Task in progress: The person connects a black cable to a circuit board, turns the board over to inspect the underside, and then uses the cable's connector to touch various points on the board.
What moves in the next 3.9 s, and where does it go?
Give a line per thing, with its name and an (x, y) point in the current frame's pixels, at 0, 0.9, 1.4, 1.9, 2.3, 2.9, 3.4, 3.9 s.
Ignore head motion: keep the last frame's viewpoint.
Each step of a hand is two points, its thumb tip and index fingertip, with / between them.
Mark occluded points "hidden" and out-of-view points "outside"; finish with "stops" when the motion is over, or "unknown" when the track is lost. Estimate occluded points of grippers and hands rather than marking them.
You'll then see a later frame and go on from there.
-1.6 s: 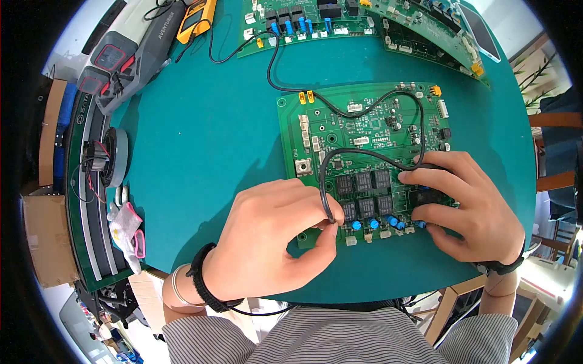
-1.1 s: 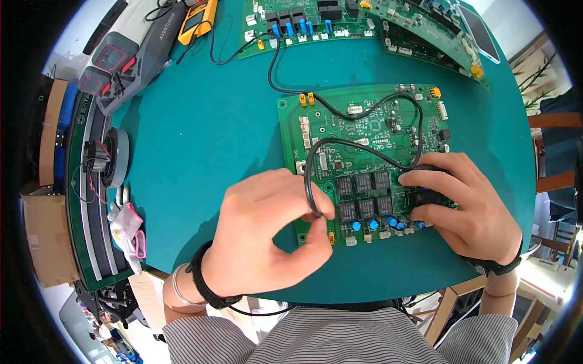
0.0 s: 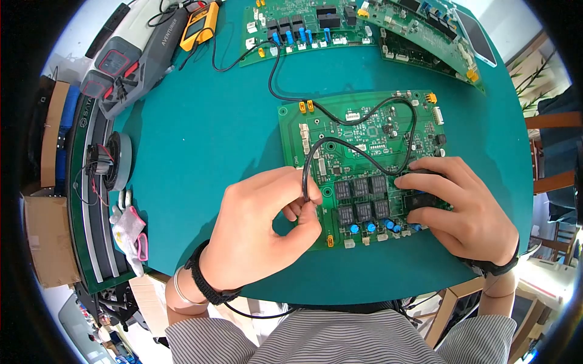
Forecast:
black cable: (370, 159) (364, 156) (365, 163) (376, 181) (353, 163) (346, 164) (344, 162) (346, 170)
left hand: (308, 209)/(310, 200) (311, 205)/(305, 198) (320, 223)/(325, 220) (339, 255)/(352, 245) (276, 159)/(290, 146) (265, 155)/(266, 144) (268, 152)/(264, 146) (269, 160)/(266, 155)
right hand: (424, 225)/(422, 215) (431, 225)/(426, 215) (439, 206)/(439, 197) (449, 186)/(445, 175) stops

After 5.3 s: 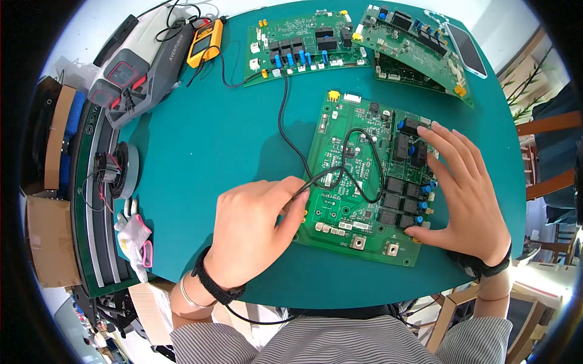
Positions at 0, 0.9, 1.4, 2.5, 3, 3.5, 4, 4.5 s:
left hand: (298, 196)/(294, 195) (323, 224)/(332, 216) (327, 234)/(342, 226) (329, 232)/(338, 223) (331, 235)/(343, 227) (325, 233)/(335, 222) (331, 240)/(344, 231) (329, 240)/(344, 229)
right hand: (415, 224)/(434, 160) (415, 204)/(423, 131) (413, 204)/(416, 142) (412, 205)/(414, 146) (413, 205)/(413, 154) (412, 205)/(413, 158) (415, 207)/(407, 153) (415, 208)/(407, 154)

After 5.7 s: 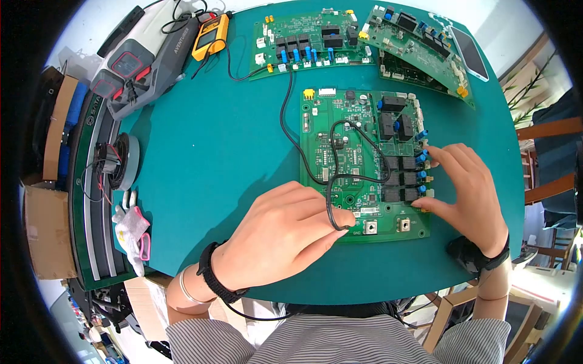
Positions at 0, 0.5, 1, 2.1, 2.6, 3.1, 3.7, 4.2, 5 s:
green circuit board: (364, 165) (349, 169) (344, 171) stops
black cable: (359, 177) (346, 180) (338, 179) (334, 174) (335, 175) (333, 175) stops
left hand: (331, 234)/(348, 222) (329, 232)/(344, 221) (323, 224)/(335, 218) (307, 218)/(314, 217) (310, 221)/(317, 218) (311, 221)/(319, 216) (298, 204)/(305, 201) (301, 205)/(309, 201) (309, 211)/(320, 204)
right hand: (420, 201)/(429, 152) (412, 213)/(415, 160) (414, 207)/(405, 168) (420, 196)/(407, 164) (420, 196)/(407, 165) unknown

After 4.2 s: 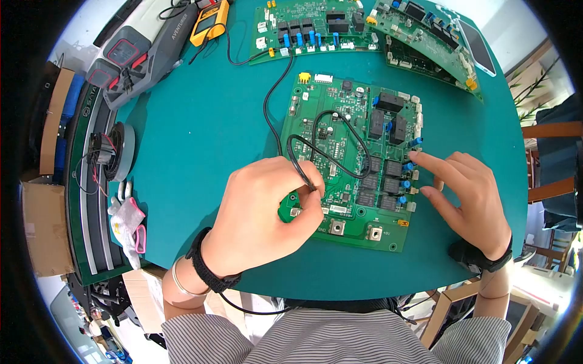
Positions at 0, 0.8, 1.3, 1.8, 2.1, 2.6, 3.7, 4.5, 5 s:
black cable: (332, 161) (335, 162) (334, 162) (338, 164) (338, 163) (338, 165) (341, 168) (344, 168) (349, 171)
left hand: (303, 196)/(311, 192) (312, 203)/(323, 195) (316, 201)/(330, 196) (318, 203)/(332, 197) (319, 204)/(332, 199) (322, 207)/(334, 202) (327, 213)/(340, 205) stops

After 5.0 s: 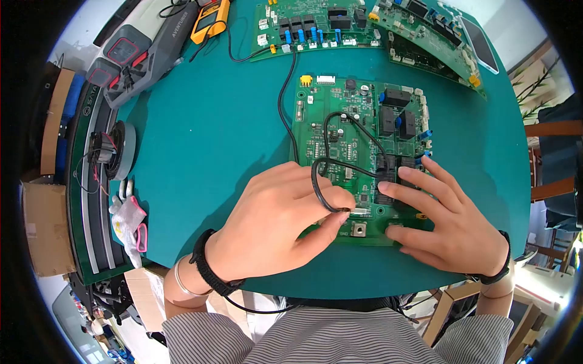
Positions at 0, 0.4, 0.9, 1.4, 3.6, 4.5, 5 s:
green circuit board: (363, 158) (372, 156) (375, 150) (375, 150) (374, 150) (385, 154) (384, 153)
black cable: (353, 167) (356, 149) (364, 150) (364, 149) (368, 147) stops
left hand: (328, 214)/(343, 205) (314, 205)/(332, 200) (318, 215)/(336, 209) (316, 214)/(332, 208) (313, 206)/(328, 202) stops
right hand: (406, 248)/(396, 235) (423, 221)/(421, 218) (434, 211)/(432, 203) (433, 210)/(430, 202) (426, 217)/(414, 204) (438, 198)/(438, 186) (435, 183)/(454, 160)

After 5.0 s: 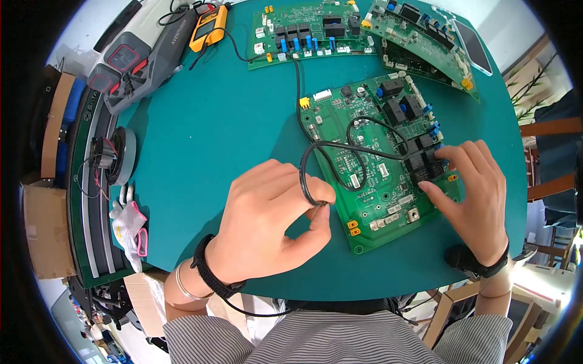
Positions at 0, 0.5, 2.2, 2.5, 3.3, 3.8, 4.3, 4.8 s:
right hand: (428, 185)/(447, 163) (424, 185)/(445, 157) (444, 183)/(435, 145) (442, 184)/(435, 143) (443, 184)/(437, 146) (443, 184)/(449, 167) (449, 180)/(457, 166) (451, 182)/(453, 174)

